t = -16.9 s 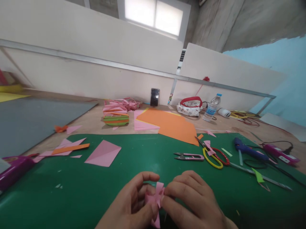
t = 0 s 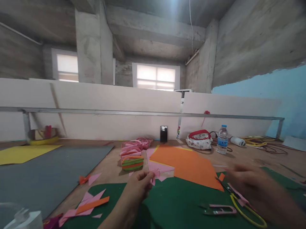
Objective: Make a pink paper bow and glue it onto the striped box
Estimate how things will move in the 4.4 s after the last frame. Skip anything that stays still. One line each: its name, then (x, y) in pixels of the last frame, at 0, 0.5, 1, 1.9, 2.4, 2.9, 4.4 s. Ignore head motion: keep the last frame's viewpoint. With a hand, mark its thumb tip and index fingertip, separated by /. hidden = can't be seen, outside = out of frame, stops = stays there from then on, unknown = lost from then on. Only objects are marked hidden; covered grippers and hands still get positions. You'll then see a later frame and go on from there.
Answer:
pink paper bow: (155, 174) (162, 176) (160, 177) (164, 180) (174, 180) (176, 175) (173, 190)
left hand: (158, 168)/(154, 179) (162, 175)/(161, 176) (164, 181)/(159, 177) (166, 180)/(163, 188) (161, 183)/(157, 173) unknown

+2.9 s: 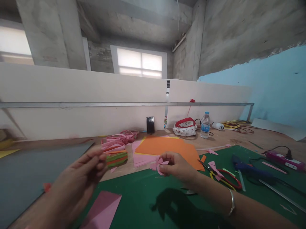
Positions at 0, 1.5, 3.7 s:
pink paper bow: (159, 165) (155, 181) (153, 187)
right hand: (159, 170)/(158, 165) (154, 193)/(155, 190) (154, 199)/(157, 193)

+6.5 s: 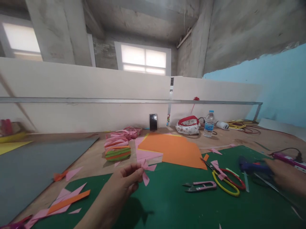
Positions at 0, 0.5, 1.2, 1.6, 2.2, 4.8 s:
pink paper bow: (145, 169) (144, 170) (149, 171) (152, 174) (155, 177) (152, 163)
blue hot glue gun: (264, 151) (280, 111) (184, 156) (186, 170) (185, 175) (234, 157)
left hand: (148, 168)/(146, 168) (146, 169)/(140, 160) (134, 170)/(137, 150) (139, 175)/(146, 163) (139, 181)/(150, 166) (121, 155)/(119, 144)

